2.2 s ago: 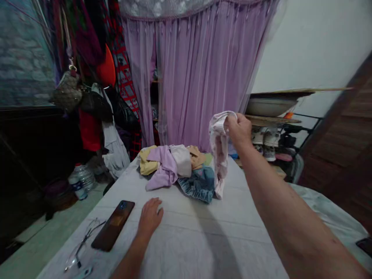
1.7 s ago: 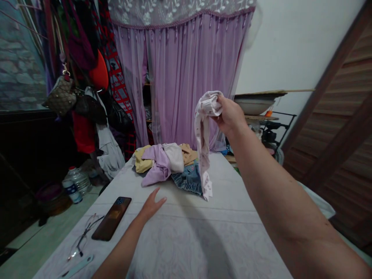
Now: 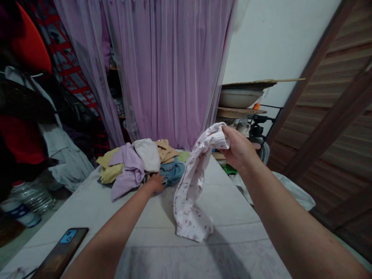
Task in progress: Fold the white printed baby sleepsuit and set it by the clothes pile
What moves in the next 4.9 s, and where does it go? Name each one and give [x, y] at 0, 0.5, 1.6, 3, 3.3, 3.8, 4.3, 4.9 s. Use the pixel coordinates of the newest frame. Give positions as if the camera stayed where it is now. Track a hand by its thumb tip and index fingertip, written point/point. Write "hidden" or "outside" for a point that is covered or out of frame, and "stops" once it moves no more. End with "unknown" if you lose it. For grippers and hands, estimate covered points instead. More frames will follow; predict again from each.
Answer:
white printed baby garment: [190, 182] [185, 172] [176, 231] [171, 227] [170, 231] [170, 235] [171, 236] [168, 230]
left hand: [164, 188]/[165, 179] [174, 199]/[174, 196] [139, 247]/[138, 242] [148, 211]/[140, 195] [162, 191]/[154, 171] [146, 179]/[144, 162] [146, 178]/[144, 162] [134, 252]/[138, 245]
right hand: [218, 125]/[216, 128] [217, 115]/[212, 120] [239, 231]/[238, 224] [225, 227]/[223, 225] [223, 226]/[222, 224] [225, 230]/[221, 226] [226, 230]/[223, 228] [230, 222]/[228, 222]

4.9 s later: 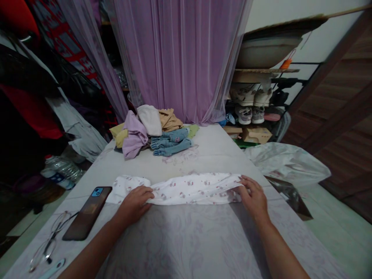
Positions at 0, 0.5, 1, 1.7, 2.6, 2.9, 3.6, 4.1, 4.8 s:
white printed baby garment: [180, 190] [185, 178] [190, 180] [196, 187] [197, 182] stops
left hand: [151, 204]/[154, 199] [149, 164]/[149, 169] [155, 189]/[155, 184] [156, 194]/[151, 194] [222, 208]/[227, 201] [224, 211]/[230, 205] [162, 194]/[162, 196] [136, 210]/[138, 204] [141, 204]/[138, 208]
right hand: [239, 185]/[237, 185] [227, 154]/[226, 153] [234, 179]/[241, 173] [247, 183]/[248, 177] [226, 153]/[229, 153] [226, 153]/[228, 152] [208, 212]/[206, 205] [210, 204]/[208, 206] [214, 204]/[218, 213]

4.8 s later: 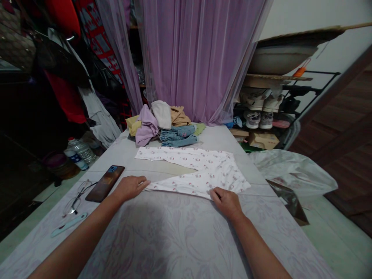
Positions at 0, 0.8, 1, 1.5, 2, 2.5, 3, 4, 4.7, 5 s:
white printed baby garment: [199, 172] [199, 176] [201, 176] [204, 178] [202, 177] [203, 176] [202, 175] [196, 183] stops
left hand: [148, 182]/[145, 186] [195, 170]/[194, 175] [197, 173]/[194, 177] [201, 175]/[199, 176] [198, 171]/[197, 174] [198, 171]/[196, 173] [197, 168]/[196, 171] [170, 145]/[171, 138] [169, 133]/[173, 133] [171, 136]/[174, 133]
right hand: [211, 191]/[214, 200] [232, 185]/[231, 187] [236, 186]/[235, 189] [244, 186]/[243, 187] [251, 189]/[250, 192] [236, 192]/[230, 189] [233, 198]/[232, 204] [225, 155]/[229, 151] [223, 156]/[223, 155] [223, 155]/[227, 152]

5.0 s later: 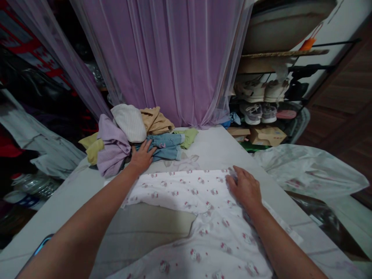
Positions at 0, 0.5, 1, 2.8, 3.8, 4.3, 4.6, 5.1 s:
white printed baby garment: [199, 223] [198, 221] [195, 216] [180, 205] [183, 209] [185, 208] [180, 216] [178, 220]
smartphone in dark case: [40, 249] [40, 249] [40, 249] [40, 249] outside outside outside outside
left hand: [151, 156]/[157, 149] [119, 184]/[117, 183] [111, 174]/[111, 172] unknown
right hand: [230, 175]/[233, 167] [230, 174]/[231, 171] [222, 162]/[224, 159] [186, 197]/[187, 194] [189, 227]/[183, 224] [189, 227]/[184, 224] [189, 249]/[186, 242] [188, 266]/[188, 270]

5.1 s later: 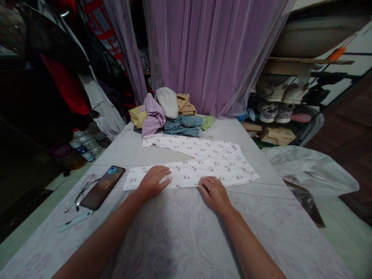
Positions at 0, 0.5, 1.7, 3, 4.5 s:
white printed baby garment: [196, 164] [198, 163] [204, 164] [205, 164] [203, 163]
left hand: [167, 180]/[168, 174] [171, 185]/[170, 188] [197, 190]/[197, 193] [197, 174]/[199, 173] [197, 165]/[198, 164]
right hand: [200, 185]/[199, 188] [217, 181]/[215, 183] [242, 182]/[240, 186] [244, 171]/[239, 168] [226, 179]/[222, 180]

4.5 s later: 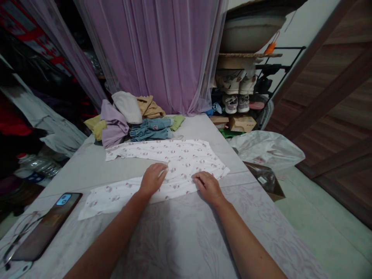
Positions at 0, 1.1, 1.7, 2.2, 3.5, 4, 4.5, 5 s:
white printed baby garment: [171, 168] [170, 171] [168, 172] [168, 171] [164, 174] [162, 169] [160, 170] [163, 172]
left hand: [166, 172]/[167, 170] [147, 196]/[148, 198] [146, 198]/[146, 201] [95, 195]/[89, 193] [86, 203]/[89, 192] [85, 206]/[94, 196] [87, 204]/[93, 194] [86, 198]/[93, 189]
right hand: [195, 179]/[192, 181] [209, 179]/[207, 181] [209, 180]/[207, 182] [209, 181]/[208, 181] [174, 161]/[170, 161] [173, 157]/[173, 157] [167, 182]/[167, 183] [170, 197]/[170, 201]

